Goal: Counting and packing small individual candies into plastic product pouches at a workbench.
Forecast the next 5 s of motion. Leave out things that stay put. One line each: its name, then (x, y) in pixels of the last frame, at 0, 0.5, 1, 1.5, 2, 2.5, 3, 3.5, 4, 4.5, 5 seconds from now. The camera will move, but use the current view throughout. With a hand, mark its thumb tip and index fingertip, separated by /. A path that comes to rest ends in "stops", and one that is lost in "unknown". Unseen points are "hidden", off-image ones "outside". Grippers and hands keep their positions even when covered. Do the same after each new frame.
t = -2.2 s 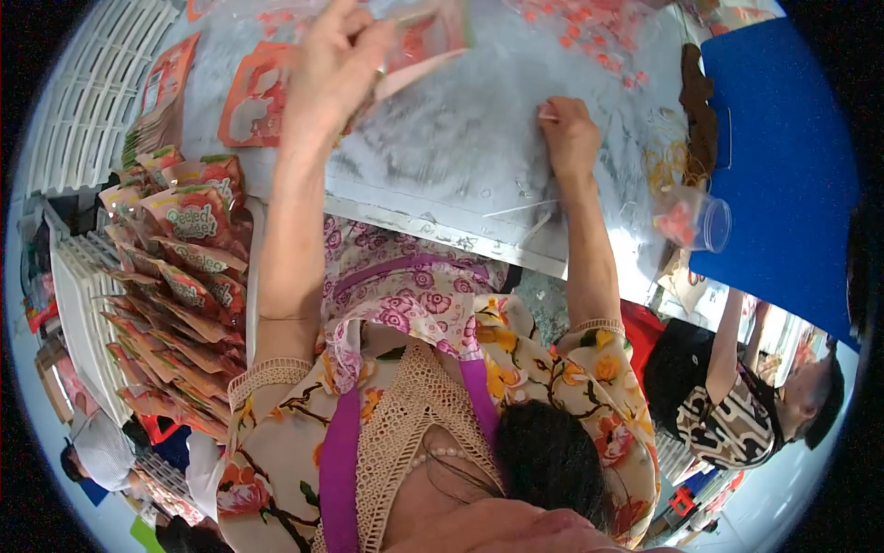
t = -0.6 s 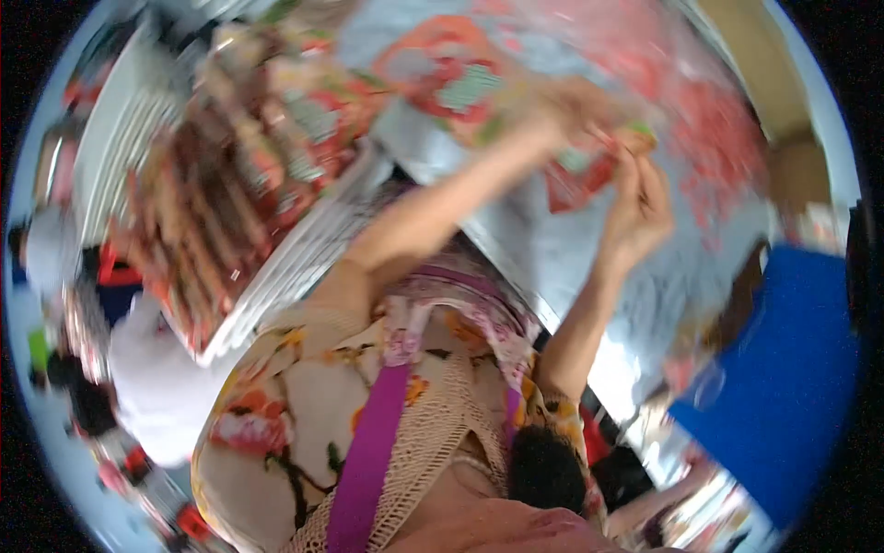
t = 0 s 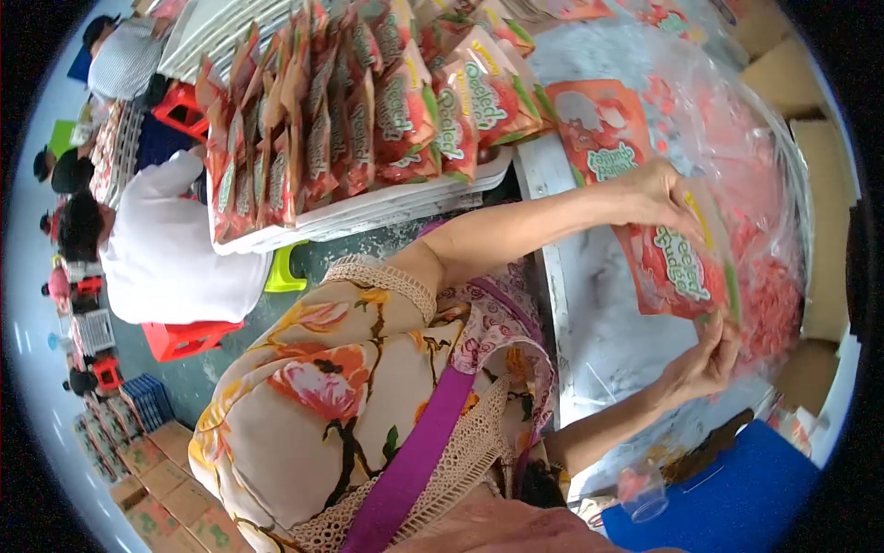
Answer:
red Peeled Fudge pouch: (677, 260) (655, 254) (593, 234) (481, 242) (327, 176) (304, 126) hidden hidden hidden hidden hidden
handful of wrapped red candies: hidden hidden hidden hidden hidden hidden hidden hidden (670, 333) (648, 328) (629, 317)
left hand: (692, 243)/(693, 232) (679, 239)/(691, 230) (606, 217)/(622, 199) (338, 186)/(317, 140) (269, 177)/(263, 173) (269, 185)/(259, 176) (411, 203)/(427, 192) (605, 233)/(639, 202) (608, 250)/(645, 230) (634, 286)/(655, 275) (585, 342)/(624, 336)
right hand: (719, 318)/(713, 316) (701, 268)/(706, 254) (648, 233)/(653, 209) (528, 269)/(556, 257) (361, 151)/(369, 154) (316, 102)/(318, 94) (479, 127)/(481, 97) (749, 330)/(761, 328) (715, 345)/(703, 327) (661, 364)/(675, 350) (627, 359)/(650, 349)

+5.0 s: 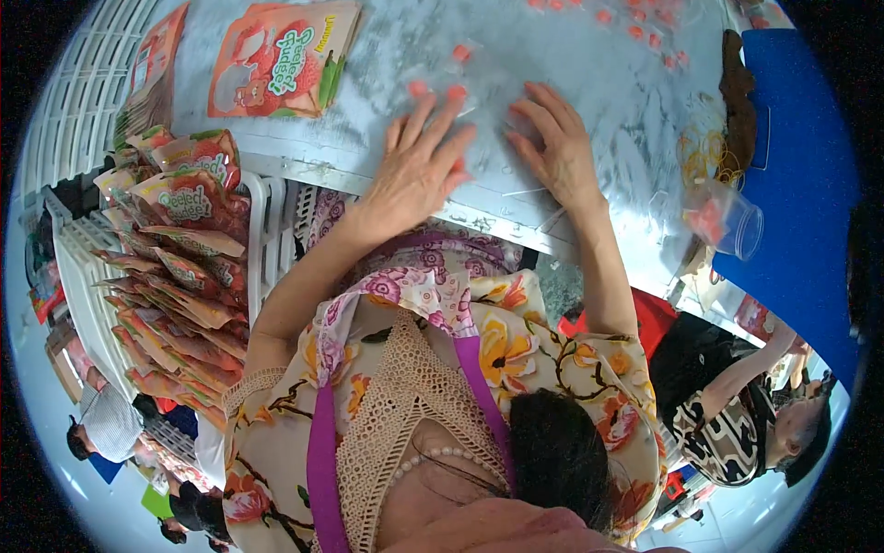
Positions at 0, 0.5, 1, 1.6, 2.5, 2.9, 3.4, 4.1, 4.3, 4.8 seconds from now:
handful of wrapped red candies: (463, 111) (549, 137) stops
left hand: (460, 174)/(473, 130) (418, 67)/(428, 35) (437, 111)/(427, 64) (449, 39)/(455, 11) (436, 57)/(450, 27) (452, 117)/(462, 77) (555, 6)/outside outside outside outside
right hand: (519, 133)/(521, 103) (656, 155)/(645, 136) (490, 94)/(482, 56) (585, 58)/(585, 28) (500, 60)/(484, 35) (618, 49)/(616, 33) (650, 36)/(648, 23) (628, 33)/(625, 19) (617, 33)/(616, 19) (599, 36)/(592, 23)

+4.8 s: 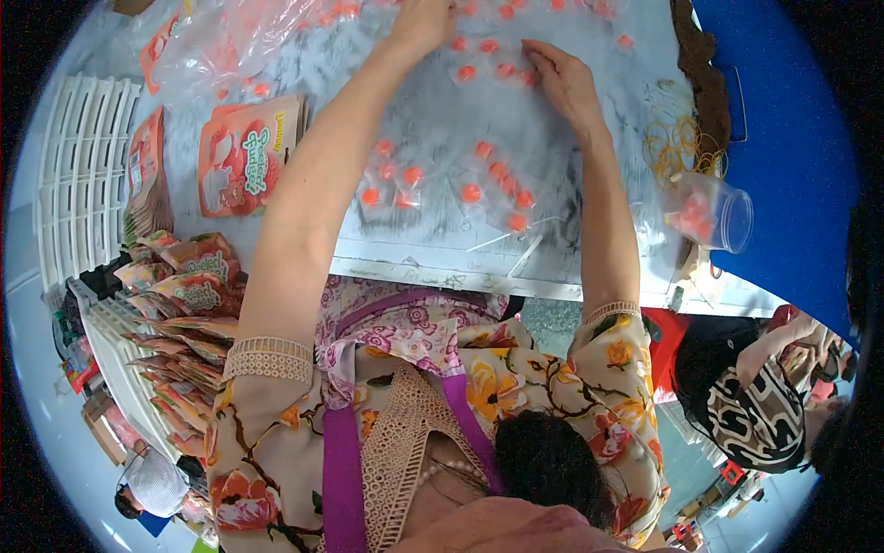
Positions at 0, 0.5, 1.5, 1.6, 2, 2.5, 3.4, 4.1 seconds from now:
handful of wrapped red candies: (500, 182) (500, 182) (444, 160) (433, 158) (408, 162) (435, 134) (282, 160) (309, 152)
left hand: (450, 17)/(457, 7) (447, 34)/(447, 22) (441, 128)/(441, 114) (434, 126)/(429, 107) (376, 115)/(383, 89) (297, 180)/(277, 157) (303, 155)/(302, 160) (304, 162)/(300, 154)
right hand: (534, 55)/(527, 43) (519, 64)/(512, 43) (420, 192)/(436, 100) (417, 189)/(421, 109) (410, 177)/(396, 143) (427, 145)/(421, 117) (281, 149)/(278, 119) (302, 136)/(302, 120)

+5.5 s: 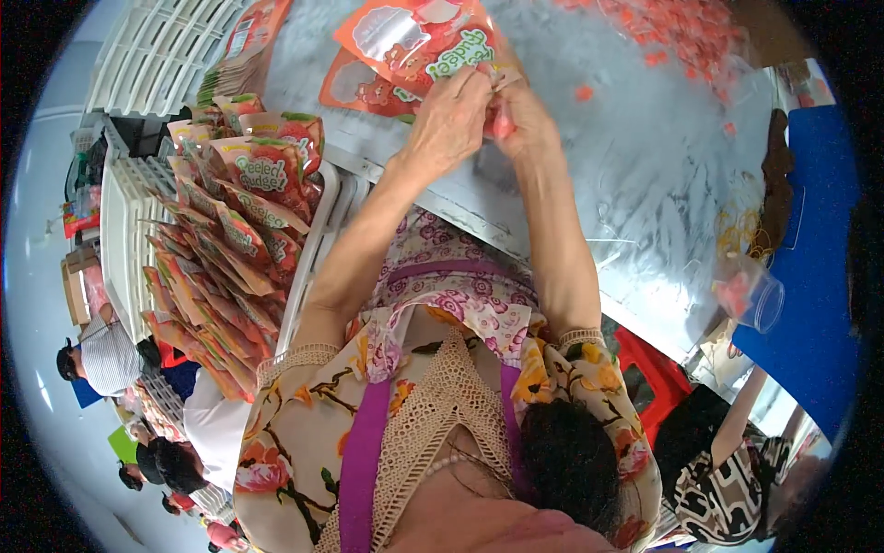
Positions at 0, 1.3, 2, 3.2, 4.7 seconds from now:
red Peeled Fudge pouch: (431, 44) (490, 61) (544, 52) (512, 49) (533, 80)
handful of wrapped red candies: (501, 118) (536, 108) (551, 55) hidden hidden
left hand: (483, 98)/(488, 86) (510, 71)/(505, 67) (527, 31)/(521, 28) (487, 27)/(479, 31) (505, 37)/(511, 42)
right hand: (481, 82)/(473, 72) (559, 81)/(531, 67) (570, 65)/(566, 40) (623, 40)/(617, 22) (572, 90)/(571, 83)

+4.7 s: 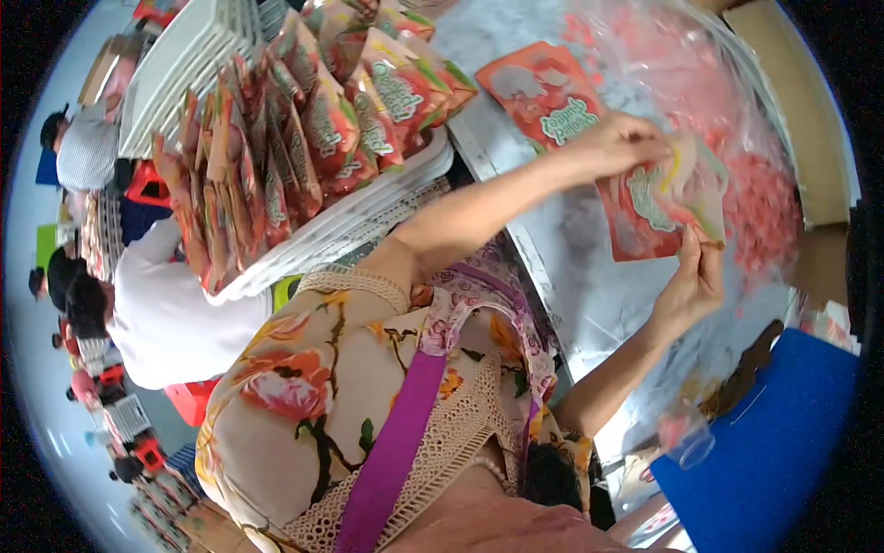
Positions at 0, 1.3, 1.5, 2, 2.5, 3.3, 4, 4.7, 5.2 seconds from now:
red Peeled Fudge pouch: (663, 200) (690, 42) outside outside outside outside (347, 7) hidden hidden
left hand: (667, 157)/(663, 160) (720, 19)/outside outside outside outside (314, 25)/(323, 18) (285, 26)/(290, 15) (404, 9)/(436, 3) (697, 174)/(722, 183)
right hand: (683, 228)/(686, 222) (754, 52)/(753, 45) outside outside outside outside (318, 23)/(320, 21) (768, 253)/(776, 250) (720, 224)/(726, 225)

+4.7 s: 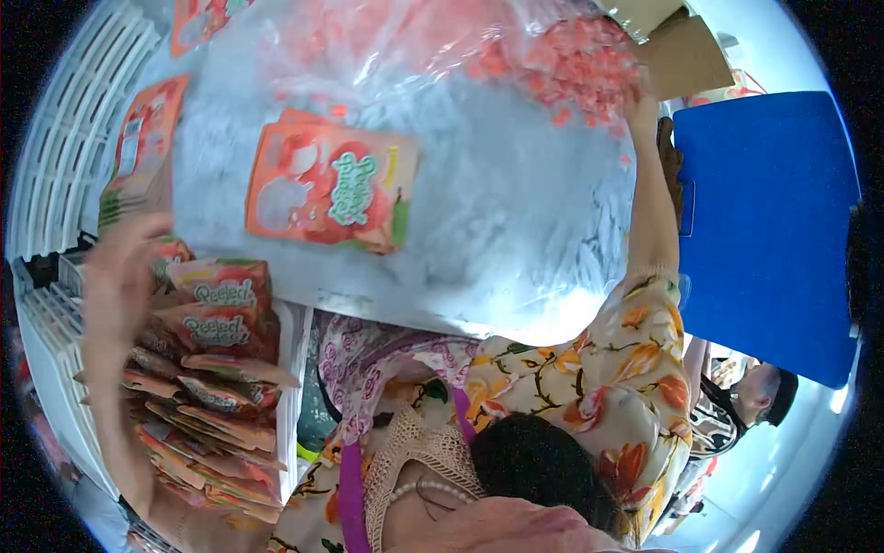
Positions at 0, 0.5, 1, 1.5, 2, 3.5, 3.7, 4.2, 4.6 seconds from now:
small group of wrapped red candies: hidden hidden (501, 202) (505, 214) (544, 253) (540, 281) stops
small group of wrapped red candies: hidden hidden hidden hidden hidden (460, 196) (461, 198) (464, 215) (476, 247)
left hand: (146, 258)/(158, 224) (501, 88)/(531, 76) (491, 44)/(500, 41) (480, 227)/(494, 189) (465, 202)/(485, 162) (419, 157)/(439, 137) (417, 168)/(437, 148) (434, 233)/(440, 186) (458, 263)/(466, 216)
right hand: (617, 87)/(623, 78) (555, 108)/(561, 103) (549, 166)/(540, 154) (522, 208)/(535, 177) (561, 239)/(555, 224) (513, 188)/(492, 169) (516, 193)/(495, 175) (517, 206)/(498, 188) (525, 235)/(503, 222)

